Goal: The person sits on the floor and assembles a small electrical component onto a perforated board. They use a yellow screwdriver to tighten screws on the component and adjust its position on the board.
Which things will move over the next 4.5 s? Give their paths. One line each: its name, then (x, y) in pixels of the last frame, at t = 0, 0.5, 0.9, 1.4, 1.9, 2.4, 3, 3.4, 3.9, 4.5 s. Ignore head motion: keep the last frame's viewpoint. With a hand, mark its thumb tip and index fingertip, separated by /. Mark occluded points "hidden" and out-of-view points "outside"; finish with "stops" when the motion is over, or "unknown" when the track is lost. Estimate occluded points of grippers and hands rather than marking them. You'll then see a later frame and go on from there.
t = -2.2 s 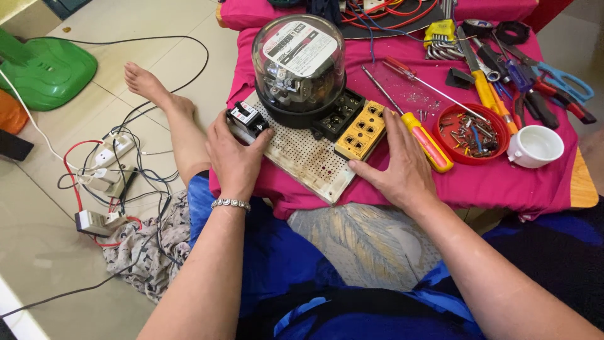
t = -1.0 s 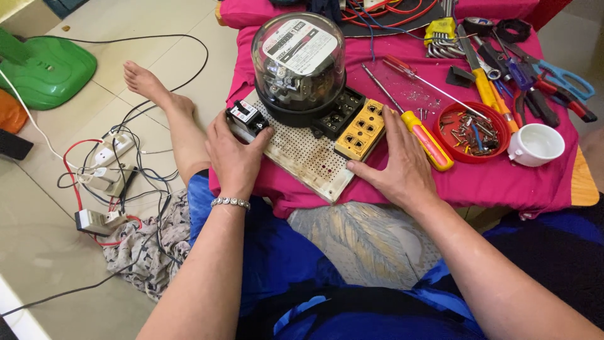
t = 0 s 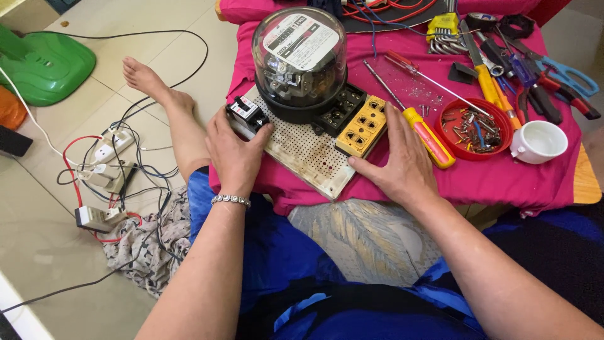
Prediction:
black and white circuit breaker: (248, 113) (248, 113) (248, 115) (248, 115) (250, 115) (250, 114) (250, 115) (264, 123) (317, 141) (446, 112)
yellow socket block: (362, 127) (363, 125) (364, 126) (364, 125) (368, 123) (370, 121) (424, 100) (456, 96) (455, 91) (455, 91)
left hand: (272, 126)/(229, 105) (273, 127)/(227, 105) (274, 127)/(230, 105) (272, 126)/(228, 106) (274, 129)/(231, 107) (274, 128)/(230, 106) (271, 130)/(228, 107) (283, 140)/(240, 112) (338, 170)/(297, 119) (362, 178)/(338, 129)
right hand: (348, 163)/(388, 103) (349, 162)/(390, 102) (350, 162)/(389, 102) (350, 162)/(389, 102) (354, 158)/(399, 100) (353, 157)/(403, 95) (408, 122)/(465, 79) (433, 125)/(479, 92) (361, 144)/(365, 130) (448, 126)/(447, 113)

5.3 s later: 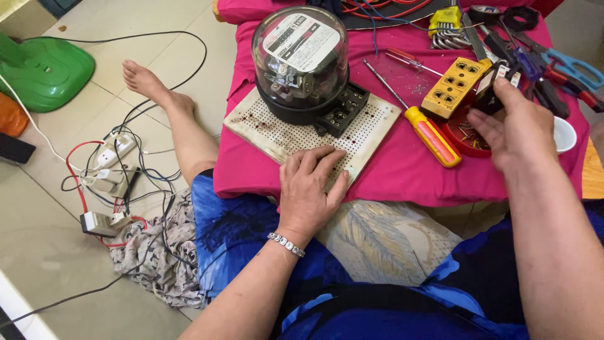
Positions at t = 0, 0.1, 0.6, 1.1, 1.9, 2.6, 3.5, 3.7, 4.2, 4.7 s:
black and white circuit breaker: (496, 87) (497, 87) (392, 141) (374, 137) (326, 147) (319, 155) (313, 155) stops
left hand: (346, 175)/(342, 153) (345, 174)/(342, 153) (347, 173)/(345, 154) (372, 182)/(350, 139) (321, 167)/(309, 139) (297, 164)/(298, 137) (300, 166)/(294, 139) (323, 180)/(290, 126) (329, 179)/(289, 133) (331, 176)/(293, 134)
right hand: (503, 83)/(495, 91) (499, 86)/(503, 91) (398, 145)/(404, 140) (375, 154)/(400, 126) (370, 158)/(373, 135) (332, 185)/(340, 151) (332, 183)/(338, 147) (342, 182)/(341, 149) (343, 181)/(340, 151) (347, 177)/(343, 151)

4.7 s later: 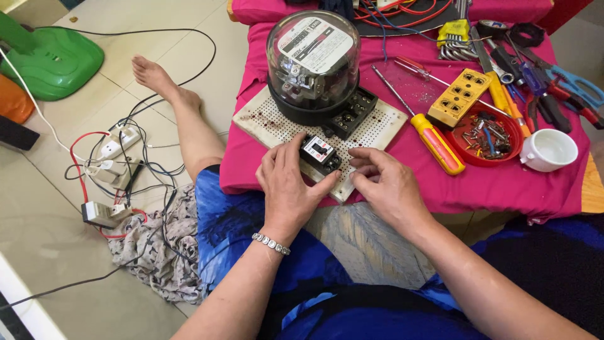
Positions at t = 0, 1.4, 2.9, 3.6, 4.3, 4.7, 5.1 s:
black and white circuit breaker: (320, 154) (344, 157) (375, 126) (362, 134) stops
perforated board with domed electric meter: (317, 119) (317, 119) (317, 119) (317, 119) (308, 121) stops
left hand: (340, 177)/(304, 134) (360, 186)/(331, 140) (373, 152)/(359, 126) (305, 137)/(264, 118) (244, 105)/(225, 118) (246, 113)/(225, 104) (244, 111)/(227, 101)
right hand: (357, 179)/(353, 153) (355, 162)/(356, 145) (390, 145)/(394, 115) (402, 118)/(394, 104) (381, 135)/(380, 128) (373, 137)/(374, 129) (361, 125)/(368, 140)

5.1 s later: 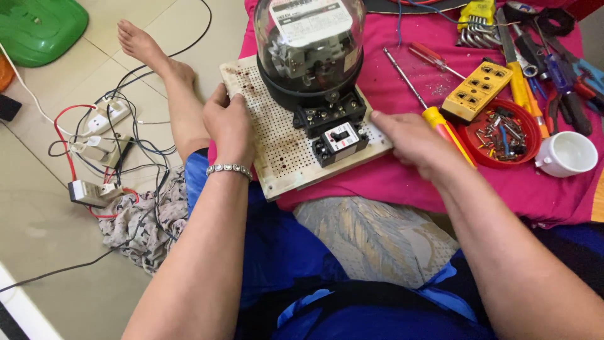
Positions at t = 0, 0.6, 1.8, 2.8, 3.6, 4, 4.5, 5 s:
black and white circuit breaker: (340, 143) (340, 143) (369, 168) (372, 166) (354, 152) (376, 164) (381, 165) (383, 168)
perforated board with domed electric meter: (308, 107) (351, 111) (353, 115) stops
left hand: (242, 94)/(223, 82) (279, 93)/(270, 70) (354, 193)/(351, 155) (355, 191)/(347, 153) (341, 177)/(333, 142) (357, 189)/(350, 154) (365, 183)/(355, 151) (367, 189)/(360, 154)
right hand: (369, 114)/(375, 130) (413, 143)/(414, 163) (388, 191)/(392, 157) (392, 189)/(397, 157) (398, 179)/(403, 143) (417, 174)/(414, 149) stops

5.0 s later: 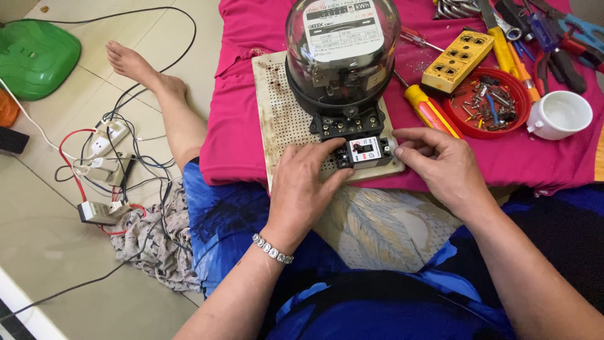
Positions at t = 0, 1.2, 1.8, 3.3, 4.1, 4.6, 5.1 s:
yellow-handled screwdriver: (418, 99) (418, 99) (418, 99) (413, 109) (542, 94) (564, 115) (544, 74)
right hand: (400, 155)/(397, 134) (389, 168)/(391, 137) (383, 170)/(387, 141) (421, 153)/(448, 116) outside outside (509, 77)/(536, 58)

